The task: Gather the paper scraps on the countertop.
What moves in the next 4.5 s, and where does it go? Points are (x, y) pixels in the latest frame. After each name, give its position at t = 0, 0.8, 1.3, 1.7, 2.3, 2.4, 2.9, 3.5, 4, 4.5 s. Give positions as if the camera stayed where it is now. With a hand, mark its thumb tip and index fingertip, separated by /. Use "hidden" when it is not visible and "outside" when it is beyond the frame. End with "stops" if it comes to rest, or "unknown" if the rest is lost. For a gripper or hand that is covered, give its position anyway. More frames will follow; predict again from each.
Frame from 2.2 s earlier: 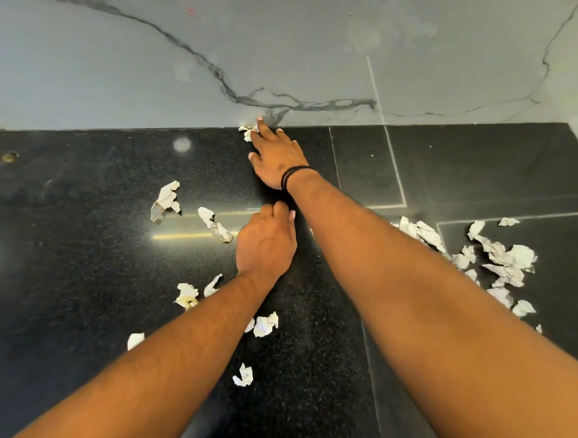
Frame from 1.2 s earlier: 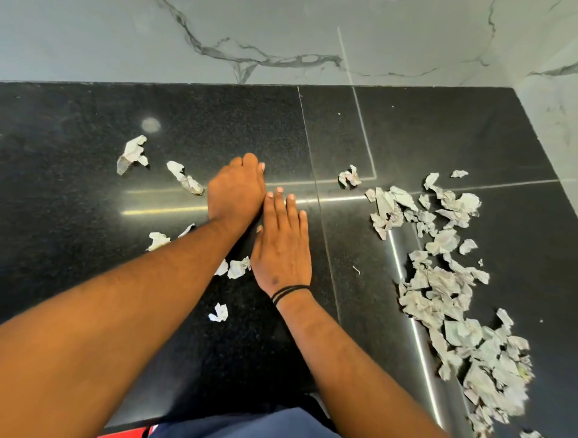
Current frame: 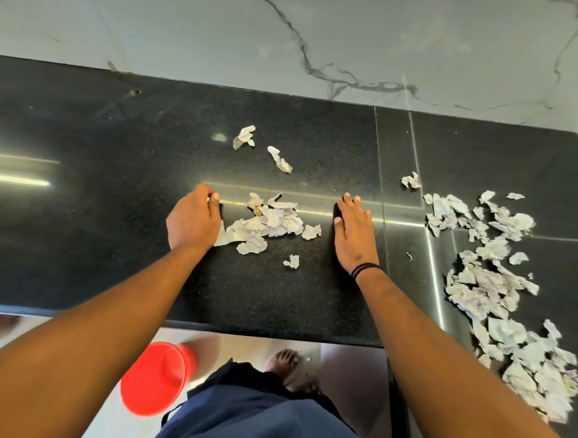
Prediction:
small bunch of white paper scraps: (266, 224) (266, 224) (265, 225) (251, 230) (251, 230) (251, 230) (251, 230) (334, 216) (358, 225) (362, 224)
long twisted paper scrap: (280, 160) (280, 160) (280, 160) (280, 160) (280, 160) (280, 160) (280, 160) (280, 160) (280, 160) (318, 167)
left hand: (213, 194)/(210, 202) (219, 195)/(210, 205) (220, 195)/(210, 204) (221, 195)/(210, 205) (221, 195)/(211, 205) (220, 195)/(210, 206) (221, 195)/(211, 206) (221, 197)/(210, 208) (220, 199)/(210, 207) (233, 201)/(224, 193)
right hand: (342, 218)/(342, 199) (278, 273)/(296, 238) (291, 242)/(310, 214) (316, 243)/(339, 221) (315, 212)/(332, 199) (288, 220)/(299, 202) (294, 226)/(310, 211) (274, 225)/(285, 201) (290, 214)/(301, 194) (295, 191)/(314, 173)

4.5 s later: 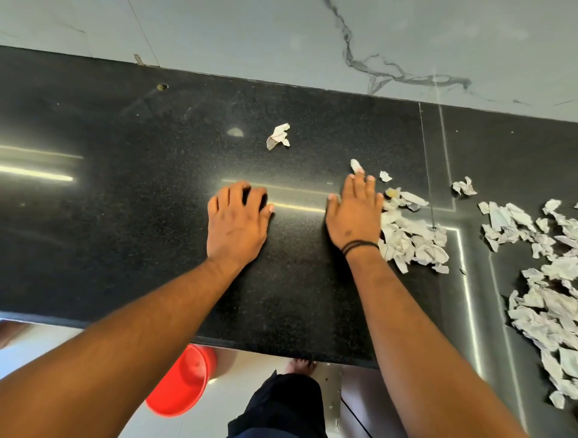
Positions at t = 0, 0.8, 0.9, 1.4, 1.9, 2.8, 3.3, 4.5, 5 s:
small bunch of white paper scraps: (411, 237) (411, 237) (411, 237) (425, 237) (426, 238) (434, 236) (440, 234) (472, 239) (472, 239)
folded white paper scrap: (279, 136) (362, 171) (356, 178) (356, 178) (360, 176) (390, 177) (390, 177) hidden hidden
left hand: (268, 206)/(258, 197) (280, 207)/(259, 175) (279, 208)/(259, 175) (280, 209)/(260, 176) (281, 209)/(260, 176) (352, 195)/(351, 162) (349, 183)/(359, 156) (347, 180)/(349, 153) (348, 181)/(350, 152)
right hand: (334, 195)/(354, 176) (328, 186)/(344, 171) (311, 194)/(321, 176) (355, 243)/(362, 222) (317, 198)/(321, 175) (378, 237)/(381, 217) (355, 207)/(363, 184) (353, 174)/(361, 146) (375, 181)/(389, 159)

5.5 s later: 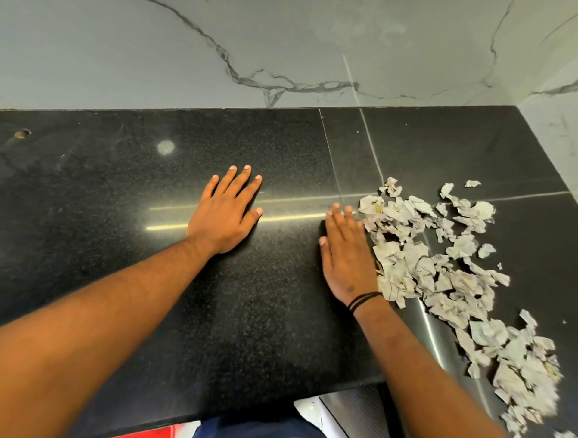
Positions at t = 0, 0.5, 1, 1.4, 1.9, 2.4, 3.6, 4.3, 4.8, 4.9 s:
large pile of white paper scraps: (456, 289) (460, 295) (467, 302) (467, 302) (459, 292) (468, 293) (487, 313) (497, 327) (502, 325) (503, 322)
crumpled white paper scrap: (390, 188) (390, 188) (390, 188) (390, 188) (390, 188) (400, 188) (422, 192) stops
left hand: (258, 207)/(256, 175) (259, 208)/(256, 176) (262, 195)/(256, 181) (332, 200)/(338, 176) (331, 198)/(336, 176) (330, 197)/(336, 176) (328, 199)/(335, 176) (349, 199)/(339, 176) (389, 199)/(395, 177) (387, 198)/(395, 177)
right hand: (326, 237)/(331, 212) (344, 258)/(347, 235) (336, 268)/(331, 246) (345, 262)/(345, 236) (351, 216)/(362, 188) (356, 195)/(364, 174) (356, 265)/(360, 242) (376, 265)/(382, 252) (390, 247)/(388, 226) (397, 223)/(398, 200)

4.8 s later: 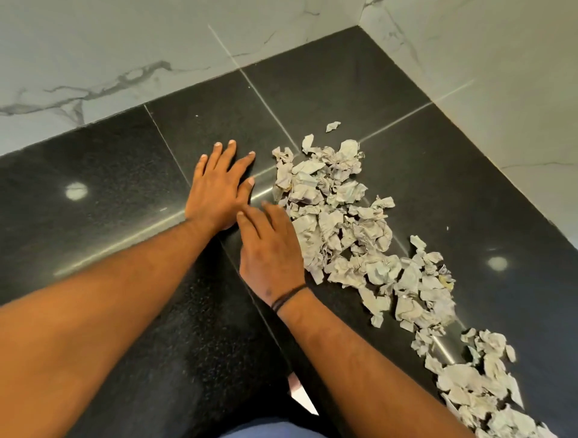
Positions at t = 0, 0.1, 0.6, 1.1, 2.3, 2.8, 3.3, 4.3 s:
large pile of white paper scraps: (379, 266) (382, 262) (389, 250) (391, 256) (376, 262) (402, 285) (413, 295) (431, 311)
small white paper scrap: (333, 126) (333, 126) (333, 126) (333, 126) (348, 147) hidden hidden hidden
left hand: (250, 178)/(249, 151) (247, 177)/(248, 151) (248, 177)/(247, 151) (248, 177)/(248, 152) (247, 177)/(248, 151) (248, 177)/(248, 151) (248, 178)/(247, 152) (266, 186)/(263, 164)
right hand: (253, 234)/(248, 211) (256, 204)/(252, 178) (308, 198)/(305, 169) (300, 213)/(310, 185) (327, 168)/(335, 146) (264, 228)/(268, 195) (280, 239)/(288, 209) (311, 272)/(312, 249)

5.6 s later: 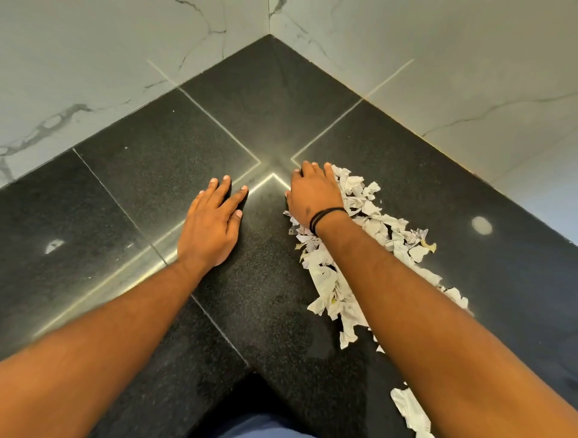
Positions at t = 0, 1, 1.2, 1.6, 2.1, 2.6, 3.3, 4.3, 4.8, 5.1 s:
large pile of white paper scraps: (370, 266) (369, 285) (368, 290) (397, 287) (402, 309) (402, 310) (413, 293) (417, 298) (416, 301) (413, 314)
left hand: (236, 211)/(241, 186) (235, 209)/(240, 186) (237, 209)/(241, 187) (236, 209)/(241, 187) (236, 209)/(241, 186) (236, 210)/(241, 186) (237, 210)/(241, 186) (236, 210)/(240, 186) (236, 211)/(238, 188) (294, 218)/(304, 193)
right hand: (293, 192)/(299, 177) (321, 174)/(335, 171) (318, 185)/(324, 190) (269, 245)/(277, 224) (283, 271)/(281, 241) (290, 279)/(289, 254) (313, 217)/(320, 199) (281, 249)/(299, 218) (286, 265)/(297, 229) (292, 275)/(307, 242)

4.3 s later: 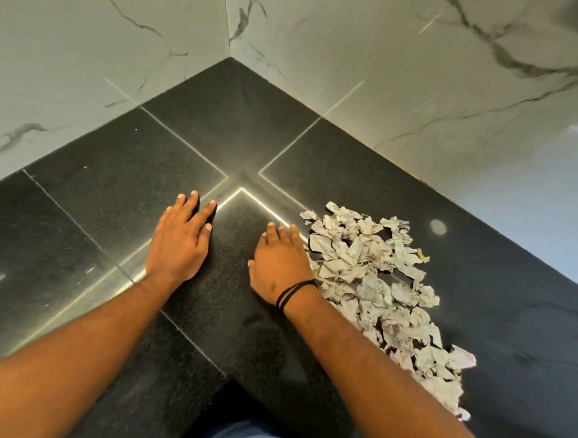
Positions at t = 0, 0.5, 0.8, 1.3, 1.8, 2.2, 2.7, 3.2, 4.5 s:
large pile of white paper scraps: (379, 294) (378, 297) (376, 309) (383, 293) (391, 305) (391, 301) (382, 305) (380, 319) (401, 331)
left hand: (206, 224)/(208, 201) (206, 226)/(207, 203) (263, 229)/(271, 204) (282, 233)/(280, 205) stops
right hand: (252, 259)/(268, 228) (257, 274)/(267, 239) (264, 284)/(277, 251) (293, 249)/(294, 219) (318, 253)/(324, 227) (308, 242)/(318, 217) (321, 221)/(340, 199) (373, 209)/(393, 193) (291, 338)/(295, 304)

